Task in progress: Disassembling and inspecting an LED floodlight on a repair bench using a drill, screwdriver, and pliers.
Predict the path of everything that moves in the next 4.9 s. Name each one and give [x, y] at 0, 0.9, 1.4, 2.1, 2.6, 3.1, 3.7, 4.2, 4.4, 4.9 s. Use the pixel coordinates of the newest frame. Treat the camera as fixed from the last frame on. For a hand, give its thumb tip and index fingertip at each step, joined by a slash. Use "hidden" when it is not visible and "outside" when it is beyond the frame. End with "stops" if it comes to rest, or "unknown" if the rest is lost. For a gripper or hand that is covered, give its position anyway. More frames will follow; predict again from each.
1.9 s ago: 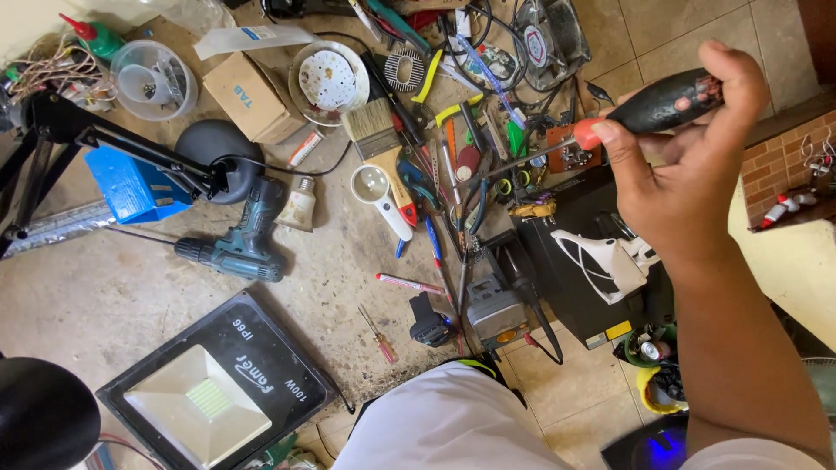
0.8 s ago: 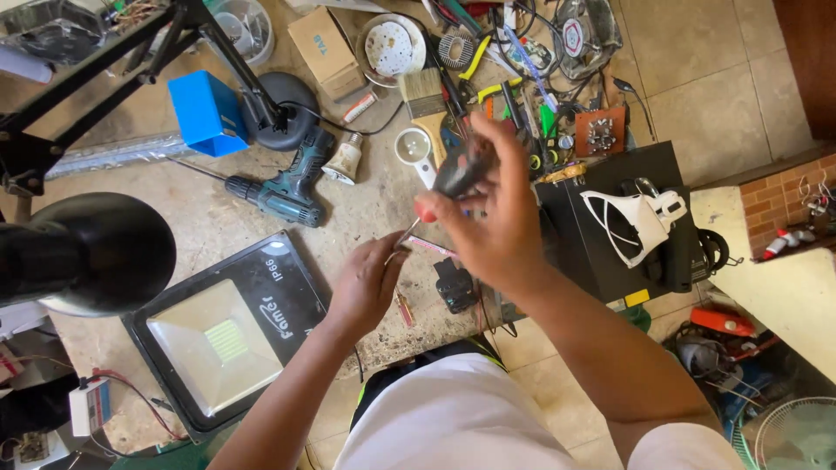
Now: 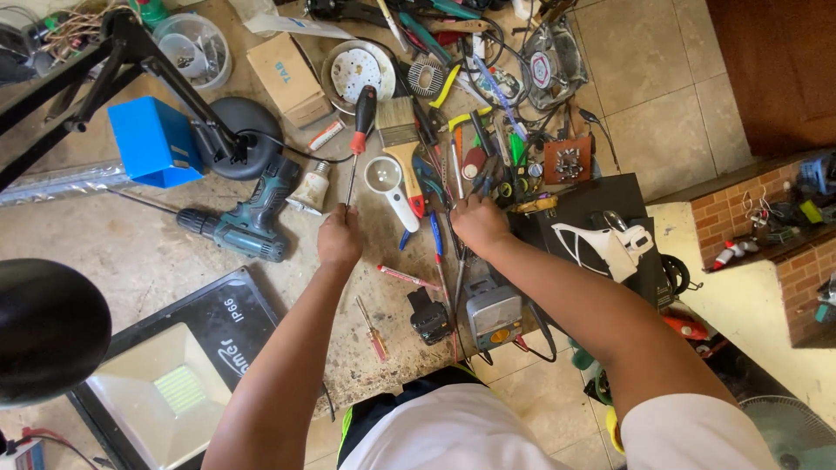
grey utility knife with yellow tip: [457, 172] [450, 90] [410, 240] [315, 409] [308, 415] [293, 429] [289, 422] [287, 419] [293, 413] [301, 406]
black LED floodlight: [176, 376] [176, 376] [176, 376] [204, 373] [215, 358] [214, 357] [219, 349] [214, 354] stops
left hand: [354, 208]/[354, 217] [360, 231]/[350, 210] [338, 331]/[344, 316] outside/[122, 468] [110, 447]/[128, 451] [108, 445]/[128, 450] [111, 438]/[147, 432] [103, 444]/[143, 435] [102, 444]/[142, 433] [97, 452]/[139, 439]
right hand: [463, 215]/[465, 219] [463, 68]/[471, 33] [447, 247]/[430, 227] [332, 407]/[338, 380] [324, 412]/[332, 386] [313, 424]/[320, 396] [304, 413]/[325, 387] [303, 410]/[323, 388] [312, 406]/[329, 384] [322, 400]/[340, 392]

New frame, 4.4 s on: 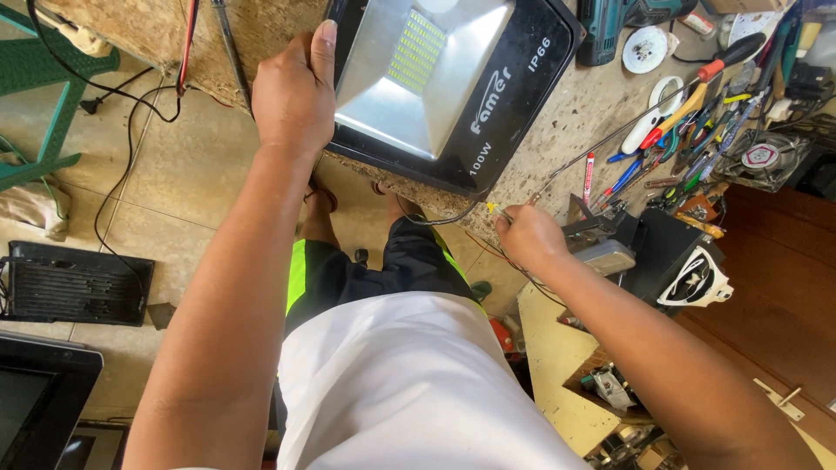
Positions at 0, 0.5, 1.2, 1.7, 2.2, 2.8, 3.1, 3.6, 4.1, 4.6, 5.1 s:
grey utility knife with yellow tip: [496, 213] [495, 212] [491, 212] [492, 212] [492, 211] [493, 211] [494, 211] [493, 211] [534, 231] [522, 179] [522, 179]
black LED floodlight: [439, 76] [440, 79] [448, 89] [446, 88] [447, 85] [446, 90] [444, 89] [446, 86] [430, 71] [419, 48] outside
left hand: [327, 32]/[324, 64] [327, 36]/[322, 68] [327, 74]/[320, 99] [325, 73]/[318, 100] [325, 72]/[321, 101] [329, 76]/[323, 90] [325, 82]/[321, 98] [324, 82]/[323, 96] [319, 54]/[318, 78] [291, 1]/[269, 39] outside
right hand: [499, 220]/[506, 213] [498, 221]/[504, 226] [492, 220]/[497, 216] [494, 221]/[498, 216] [491, 220]/[498, 224] [497, 216]/[504, 214] [495, 213]/[502, 214] [497, 215]/[500, 212] [536, 238]/[523, 244] [567, 202]/[593, 177] [638, 91]/[675, 51]

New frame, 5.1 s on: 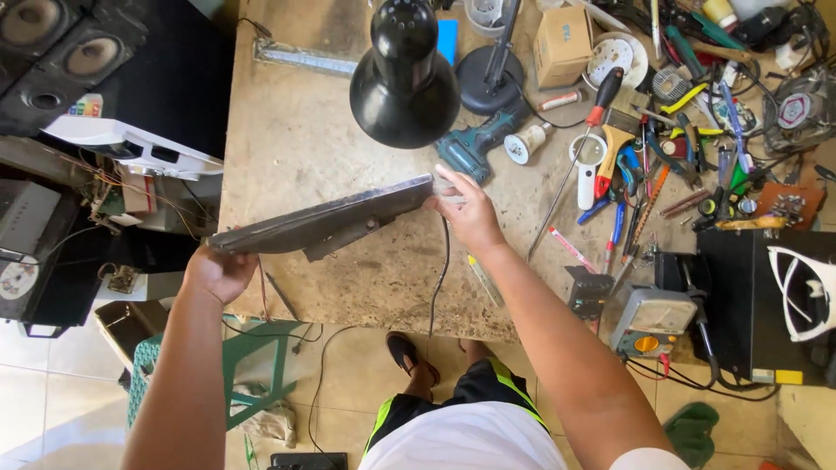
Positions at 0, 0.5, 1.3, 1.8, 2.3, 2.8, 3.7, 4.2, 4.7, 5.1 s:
black LED floodlight: [333, 218] [318, 196] [356, 250] stops
spray can with red cap: hidden hidden hidden outside outside [351, 49] [434, 196] [430, 197] [438, 204] [450, 328]
left hand: [220, 233]/[234, 234] [216, 209]/[220, 203] [282, 221]/[283, 240] [235, 149]/[210, 151] [234, 138]/[225, 155] [232, 140]/[220, 154] [236, 142]/[220, 153] [236, 141]/[218, 153] [237, 144]/[219, 154] [237, 150]/[224, 161]
right hand: [424, 202]/[438, 169] [409, 170]/[417, 141] [404, 200]/[419, 213] [384, 123]/[390, 107] outside unknown

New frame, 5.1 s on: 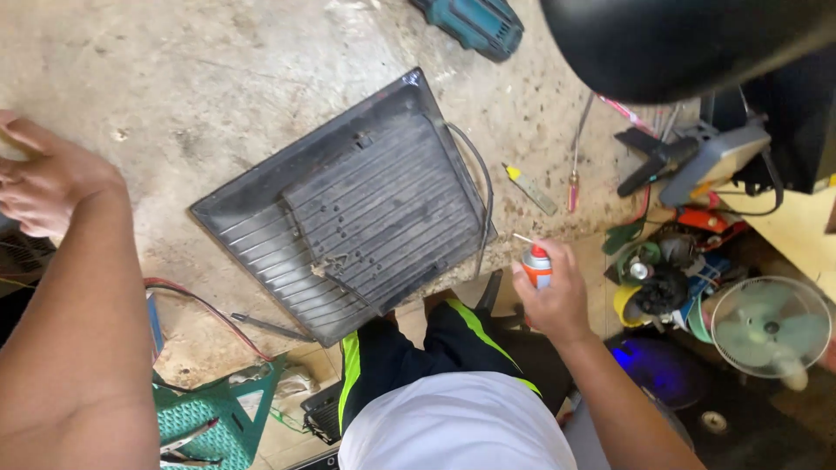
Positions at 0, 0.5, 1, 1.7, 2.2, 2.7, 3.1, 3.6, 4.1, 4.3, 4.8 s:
black LED floodlight: [350, 211] [350, 211] [350, 211] [350, 211] [350, 211] [350, 211] [364, 218] [396, 221] [401, 278] [381, 278] [335, 224]
spray can with red cap: [538, 268] [436, 350] [365, 354] [291, 154] outside outside outside stops
left hand: [3, 123]/outside [25, 132]/outside [87, 123]/[40, 140] outside outside outside [237, 190]/[198, 214] [249, 177]/[218, 187] [236, 274]/[198, 247] [207, 252]/[193, 212] [167, 130]/[176, 122]
right hand: [516, 266]/[537, 241] [413, 363]/[426, 338] [349, 371]/[344, 348] [266, 160]/[285, 58] outside [474, 138]/[489, 103] [450, 178]/[460, 153] [506, 193]/[507, 174] [502, 335]/[504, 332] [455, 357]/[455, 365] [501, 303]/[494, 279]

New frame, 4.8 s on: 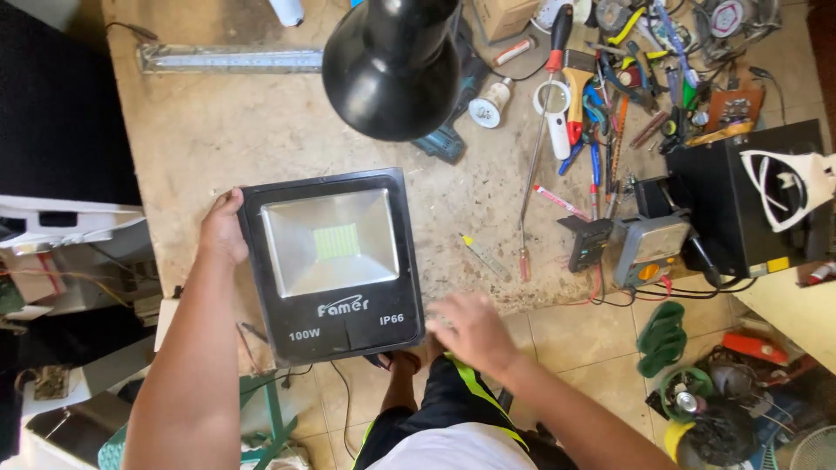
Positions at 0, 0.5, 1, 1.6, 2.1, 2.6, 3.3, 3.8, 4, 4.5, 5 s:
long screwdriver with black and red handle: [554, 63] [554, 59] [589, 28] [591, 208] [536, 225] [521, 230] [535, 249] [681, 164] [624, 132] [603, 124] [603, 124]
black LED floodlight: [333, 268] [340, 257] [368, 260] [355, 255] [357, 254] [358, 253] [355, 253] [340, 267] [343, 271] [345, 264] [345, 264]
teal cordless drill: [444, 138] [444, 138] [444, 138] [444, 138] [444, 138] [444, 138] [444, 138] [444, 138] [444, 138] [451, 148] [454, 163]
left hand: [238, 187]/[245, 185] [267, 157]/[267, 156] [318, 150]/[322, 151] [464, 201]/[479, 193] [481, 217]/[486, 209] [446, 207]/[465, 198] [437, 208]/[450, 215] [424, 197]/[422, 194] [411, 189]/[410, 178] [344, 246]/[337, 231] [337, 273]/[331, 261]
right hand: [429, 322]/[428, 304] [551, 69]/[572, 50] [594, 1]/outside [639, 196]/[761, 187] [569, 209]/[674, 203] [546, 242]/[655, 222] [584, 280]/[581, 254] [707, 199]/[719, 183] [628, 158]/[638, 155] [459, 129]/[447, 120] [471, 151]/[460, 140]

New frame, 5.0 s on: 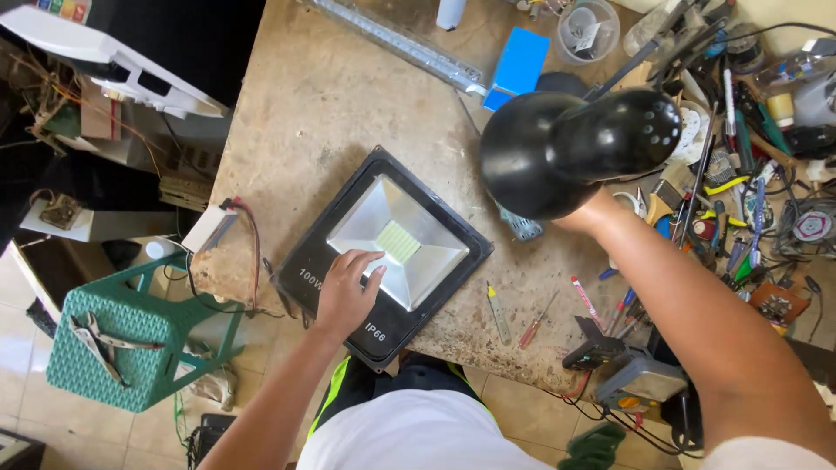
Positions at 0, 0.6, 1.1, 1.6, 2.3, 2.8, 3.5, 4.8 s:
teal cordless drill: [522, 222] [599, 372] [578, 361] [573, 359] [584, 326] [585, 337] [671, 373] [631, 287]
left hand: [384, 270]/[383, 257] [482, 268]/[494, 250] [494, 270]/[494, 254] [500, 266]/[494, 254] [499, 269]/[496, 254] [498, 269]/[500, 256] [518, 273]/[515, 268] [347, 341]/[337, 340]
right hand: [548, 225]/[543, 210] [559, 387]/[568, 380] [536, 370]/[549, 369] [526, 365]/[538, 369] [542, 336]/[547, 355] [538, 356]/[543, 366] [626, 381]/[630, 386] [506, 249]/[510, 232]

